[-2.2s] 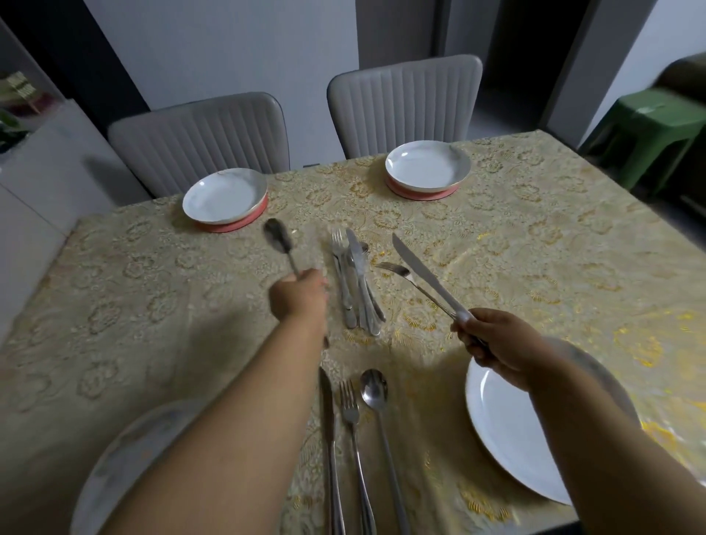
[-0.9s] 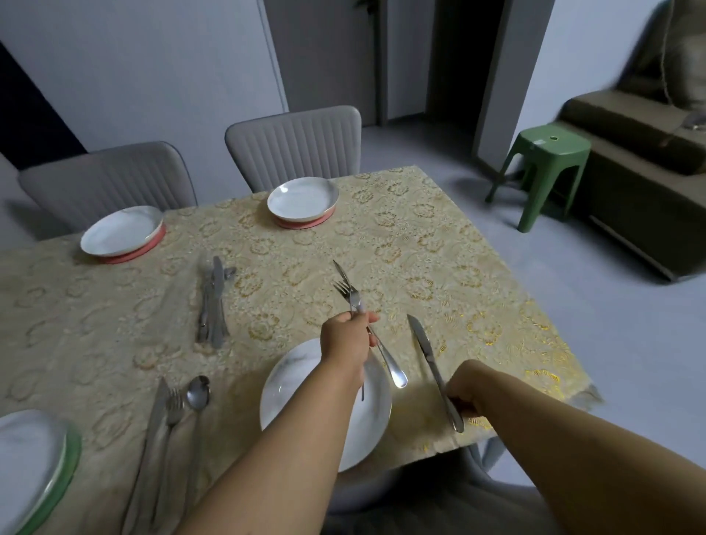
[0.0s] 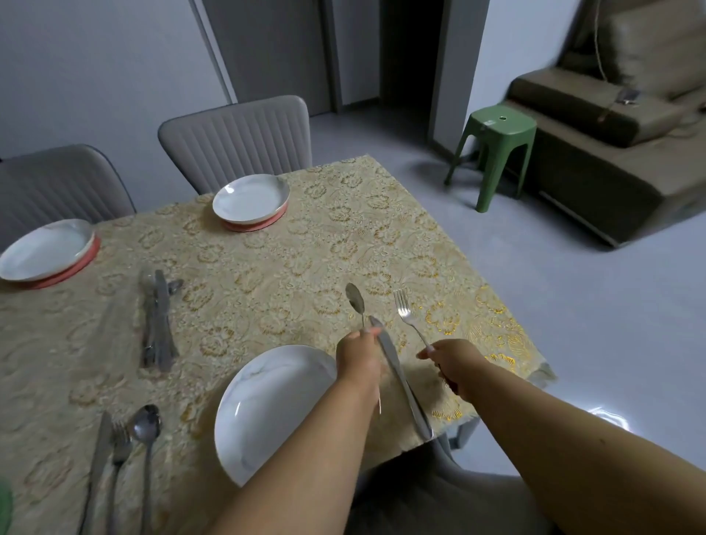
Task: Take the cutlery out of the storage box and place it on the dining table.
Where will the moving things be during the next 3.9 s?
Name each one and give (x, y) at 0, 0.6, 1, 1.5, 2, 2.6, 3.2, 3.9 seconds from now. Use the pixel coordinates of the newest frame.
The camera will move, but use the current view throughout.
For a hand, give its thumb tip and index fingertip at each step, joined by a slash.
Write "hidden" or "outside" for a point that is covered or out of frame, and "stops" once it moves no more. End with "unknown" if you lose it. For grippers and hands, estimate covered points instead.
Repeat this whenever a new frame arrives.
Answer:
steel fork: (425, 341) (416, 371) (412, 358) stops
steel spoon: (364, 331) (377, 345) (417, 352) (438, 360) (436, 361) (426, 347) (416, 334) (416, 334)
left hand: (367, 334)/(386, 329) (375, 336)/(379, 328) (416, 353)/(415, 345) (389, 360)/(394, 355) (403, 340)/(400, 345) (489, 285)/(489, 292) (616, 206)/(621, 209) (496, 123)/(497, 128)
right hand: (426, 351)/(422, 358) (425, 375)/(434, 381) (405, 331)/(407, 336) (426, 338)/(428, 348) (431, 333)/(432, 337) (508, 273)/(510, 289) (689, 172)/(686, 186) (542, 72)/(541, 83)

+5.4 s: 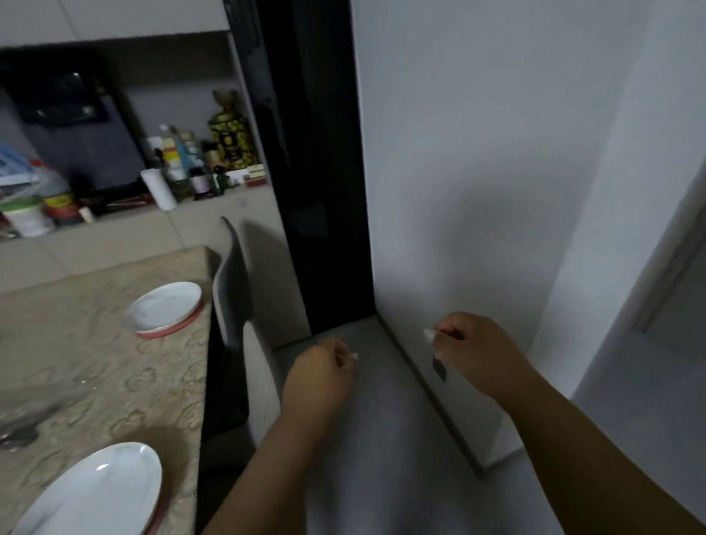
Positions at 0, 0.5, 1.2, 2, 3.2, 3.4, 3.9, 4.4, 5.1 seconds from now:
steel table knife: hidden hidden hidden outside outside outside outside (35, 378) (78, 352)
steel fork: hidden hidden hidden hidden (2, 420) outside outside outside (52, 368)
clear plastic cutlery sleeve: hidden hidden hidden hidden (56, 498) (10, 521) outside outside outside
left hand: (354, 351)/(346, 358) (239, 325)/(232, 326) (85, 365)/(63, 375) (43, 417)/(45, 425) (26, 451)/(33, 446) outside outside outside outside
right hand: (426, 330)/(436, 350) (296, 280)/(303, 288) (90, 337)/(106, 340) (29, 403)/(26, 410) outside outside (7, 425)/outside (31, 431)/(18, 443) (78, 397)/(97, 398)

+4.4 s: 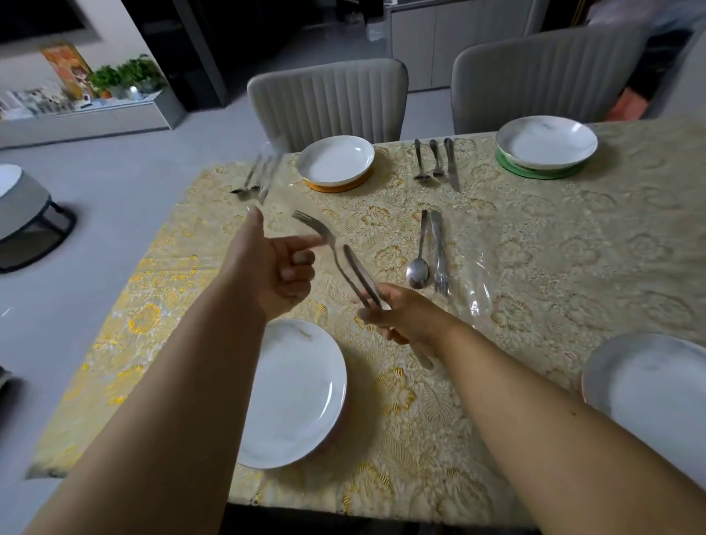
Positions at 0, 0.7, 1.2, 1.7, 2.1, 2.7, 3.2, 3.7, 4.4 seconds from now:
steel table knife: (382, 303) (456, 330) (434, 357) (469, 390) (424, 408) (405, 403) (431, 419) stops
steel fork: (342, 268) (412, 312) (400, 327) (445, 418) (454, 421) stops
steel spoon: (420, 252) (420, 252) (420, 252) (420, 252) (420, 252) (420, 252) (418, 257) (455, 348) (478, 410)
steel spoon: hidden hidden hidden hidden hidden hidden (418, 260) (461, 335) (477, 383)
clear plastic cutlery sleeve: (267, 180) (203, 209) (307, 282) stops
left hand: (252, 205)/(329, 235) (218, 215)/(226, 222) (398, 313)/(402, 327) (439, 402)/(444, 417) (423, 376)/(420, 398) (410, 384)/(408, 396) (405, 390)/(404, 396) (428, 342)/(447, 366) (483, 414)/(479, 442)
right hand: (354, 310)/(353, 300) (433, 326)/(432, 347) (410, 341)/(406, 362) (464, 368)/(452, 379) (431, 383)/(428, 381) (424, 269)/(425, 262) (422, 260)/(424, 249) (472, 328)/(468, 321) (471, 357)/(490, 368)

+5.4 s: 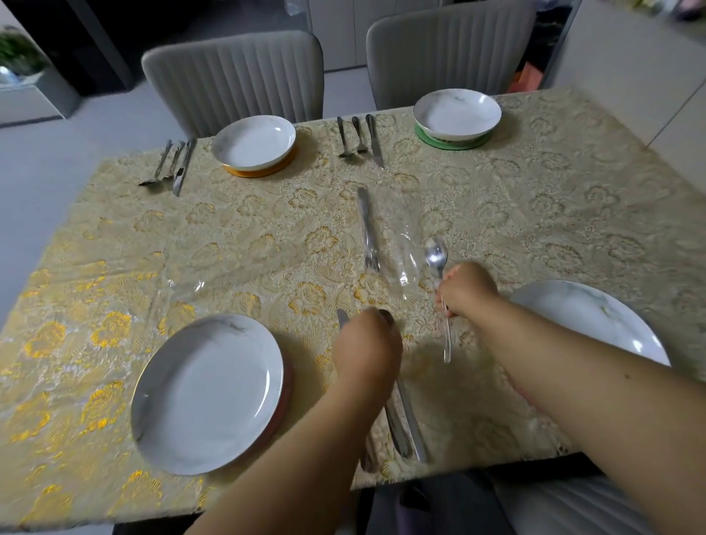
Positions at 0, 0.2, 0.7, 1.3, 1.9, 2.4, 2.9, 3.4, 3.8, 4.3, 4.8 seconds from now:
steel spoon: (402, 395) (400, 376) stops
steel spoon: (442, 296) (442, 270) (449, 274) stops
steel table knife: (367, 226) (367, 226) (368, 218) (346, 244) (351, 224) (356, 223) (364, 218) (364, 222) (408, 215) (379, 238) (458, 235)
steel fork: (370, 238) (370, 238) (364, 229) (333, 238) (345, 208) (349, 204) (361, 203) (374, 222) (417, 216) (390, 237) (484, 254)
clear plastic cutlery sleeve: (370, 242) (370, 242) (364, 232) (324, 248) (324, 197) (318, 186) (322, 166) (304, 144) (193, 217) (274, 256) (274, 256)
left hand: (387, 324)/(383, 339) (364, 268)/(356, 279) (361, 251)/(354, 265) (276, 252)/(281, 253) (288, 116)/(288, 132) (306, 113)/(297, 136) (329, 73)/(326, 103) (289, 6)/(291, 50) (156, 188)/(161, 200) (402, 246)/(403, 256) (469, 247)/(484, 261)
right hand: (443, 290)/(443, 293) (448, 269)/(444, 266) (443, 239)/(445, 233) (409, 210)/(398, 229) (393, 228)/(387, 247) (394, 234)/(388, 245) (405, 221)/(392, 233) (392, 230)/(388, 243) (451, 217)/(448, 229) (436, 256)/(431, 265) (471, 264)/(474, 282)

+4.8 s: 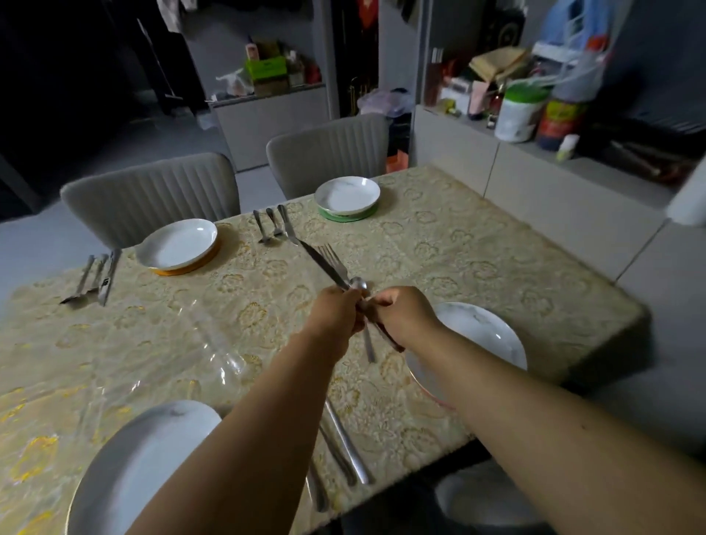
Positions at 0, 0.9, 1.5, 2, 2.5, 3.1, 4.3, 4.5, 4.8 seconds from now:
steel spoon: (365, 324) (365, 324) (365, 324) (365, 324) (368, 301) (367, 310) (578, 272) (577, 289) (567, 305)
steel table knife: (342, 285) (526, 321) (524, 321) (523, 317) (518, 308) (513, 296) stops
steel fork: (359, 293) (569, 291) (553, 314) (549, 315) (549, 297) stops
left hand: (356, 291)/(367, 299) (537, 310)/(526, 322) (532, 312)/(512, 315) (539, 321)/(523, 321) (378, 310)/(367, 313) (370, 332)/(365, 335) (571, 303)/(569, 311) (568, 314)/(556, 320) unknown
right hand: (359, 303)/(363, 316) (565, 311)/(569, 304) (560, 320)/(562, 324) (555, 314)/(549, 315) (483, 281)/(488, 285) (459, 285)/(461, 289) (561, 267)/(566, 271) (562, 282)/(566, 288) (570, 304)/(563, 304)

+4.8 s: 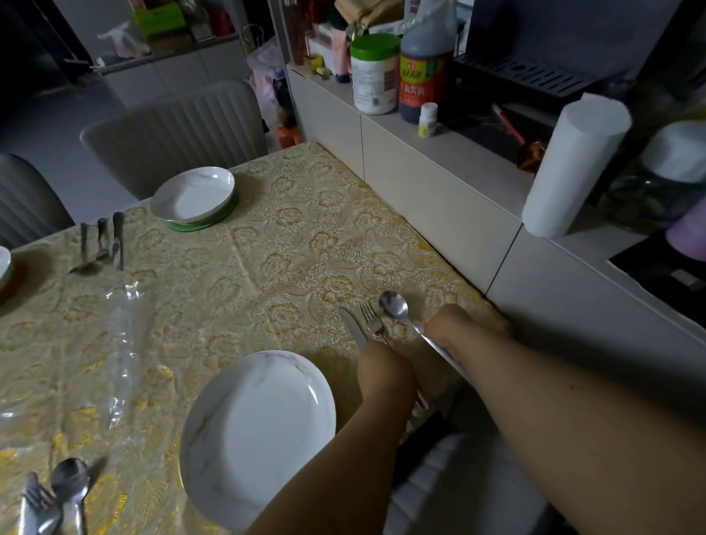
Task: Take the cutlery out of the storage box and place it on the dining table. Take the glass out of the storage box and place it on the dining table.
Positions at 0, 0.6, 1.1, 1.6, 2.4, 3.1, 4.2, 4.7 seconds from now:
steel spoon: (421, 333) (409, 335) (395, 321) (391, 318) (349, 387) hidden hidden hidden
right hand: (428, 329)/(428, 325) (412, 321)/(412, 318) (395, 330)/(391, 333) (391, 330)/(390, 333) outside/(18, 413) unknown

